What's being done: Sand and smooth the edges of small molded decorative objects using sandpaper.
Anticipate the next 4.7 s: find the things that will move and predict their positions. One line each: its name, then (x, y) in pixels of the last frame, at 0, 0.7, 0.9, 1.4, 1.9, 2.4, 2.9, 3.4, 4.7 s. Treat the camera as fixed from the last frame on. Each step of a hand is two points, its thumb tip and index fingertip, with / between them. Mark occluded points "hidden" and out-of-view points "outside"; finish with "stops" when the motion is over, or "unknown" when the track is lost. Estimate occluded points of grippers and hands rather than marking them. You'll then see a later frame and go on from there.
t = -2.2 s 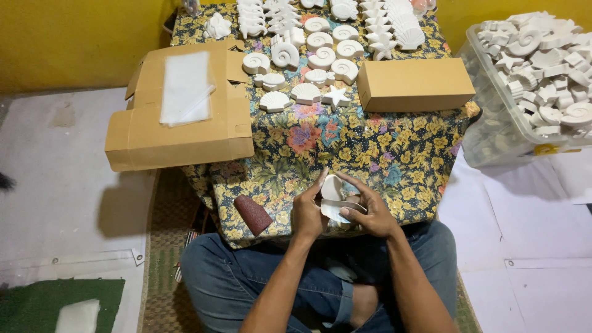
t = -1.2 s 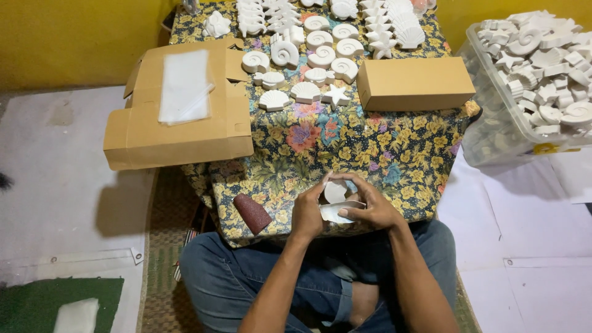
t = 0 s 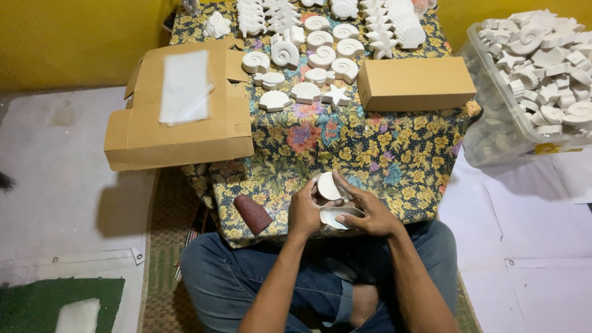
dusty white-gray sandpaper piece: (339, 216) (339, 221) (337, 222) (337, 223) (337, 224) (366, 186) (361, 187) (360, 187) (338, 196)
left hand: (339, 207)/(322, 175) (340, 205)/(325, 175) (336, 202)/(323, 176) (337, 206)/(326, 177) (338, 204)/(325, 176) (337, 206)/(319, 175) (335, 201)/(318, 172) (326, 190)/(319, 175) (331, 199)/(318, 172)
right hand: (337, 216)/(333, 170) (332, 219)/(325, 167) (335, 219)/(321, 199) (334, 220)/(320, 188) (332, 221)/(319, 203) (367, 183)/(357, 180) (363, 184)/(354, 187) (362, 185)/(354, 187) (333, 193)/(346, 193)

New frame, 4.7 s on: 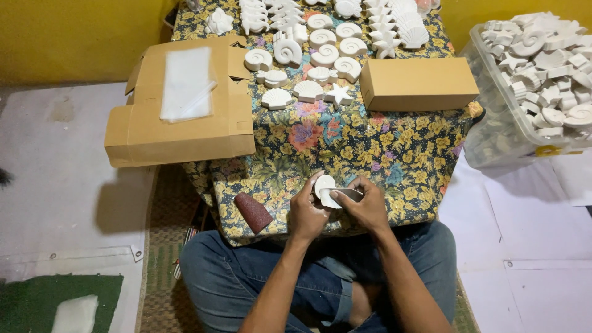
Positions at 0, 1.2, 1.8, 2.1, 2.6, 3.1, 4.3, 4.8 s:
dusty white-gray sandpaper piece: (339, 196) (338, 198) (357, 184) (362, 177) (371, 172) (369, 171) (328, 190) (326, 196)
right hand: (334, 193)/(347, 193) (334, 194)/(349, 197) (365, 178)/(359, 176) (372, 192)/(358, 173) (383, 174)/(370, 180) (383, 172)/(367, 175) (337, 197)/(332, 193) (335, 200)/(326, 198)

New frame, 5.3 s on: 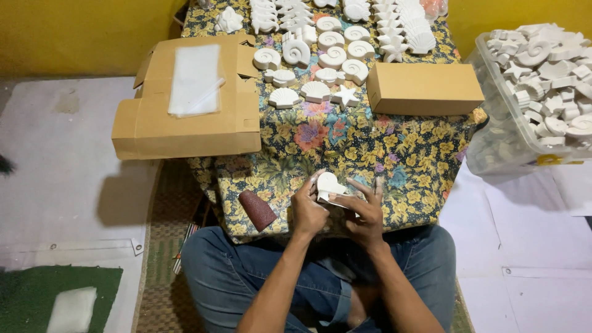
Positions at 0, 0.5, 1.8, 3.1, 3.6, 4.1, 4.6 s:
dusty white-gray sandpaper piece: (331, 197) (334, 196) (340, 192) (338, 192) (340, 192) (338, 194) (341, 191)
right hand: (339, 203)/(331, 201) (347, 206)/(331, 200) (350, 203)/(339, 194) (345, 208)/(335, 197) (349, 208)/(339, 192) (345, 206)/(335, 197) (347, 206)/(335, 191)

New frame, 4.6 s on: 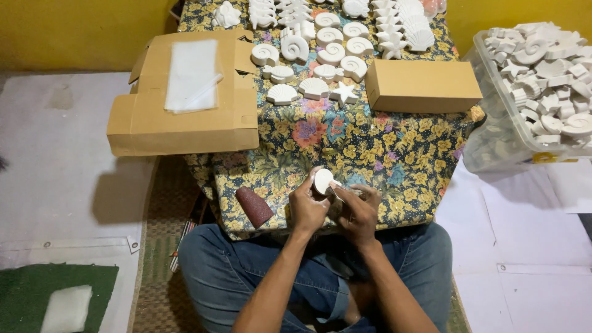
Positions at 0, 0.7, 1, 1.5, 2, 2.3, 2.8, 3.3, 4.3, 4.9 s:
dusty white-gray sandpaper piece: (340, 189) (337, 191) (339, 190) (338, 192) (335, 192) (339, 190) (337, 192) (335, 194) (350, 197) (335, 199)
right hand: (345, 204)/(335, 189) (336, 208)/(331, 193) (332, 209)/(337, 189) (334, 216)/(338, 193) (334, 215)/(329, 196) (335, 204)/(336, 188) (338, 209)/(334, 193) (338, 210)/(331, 196) (352, 199)/(345, 190) (331, 209)/(328, 199)

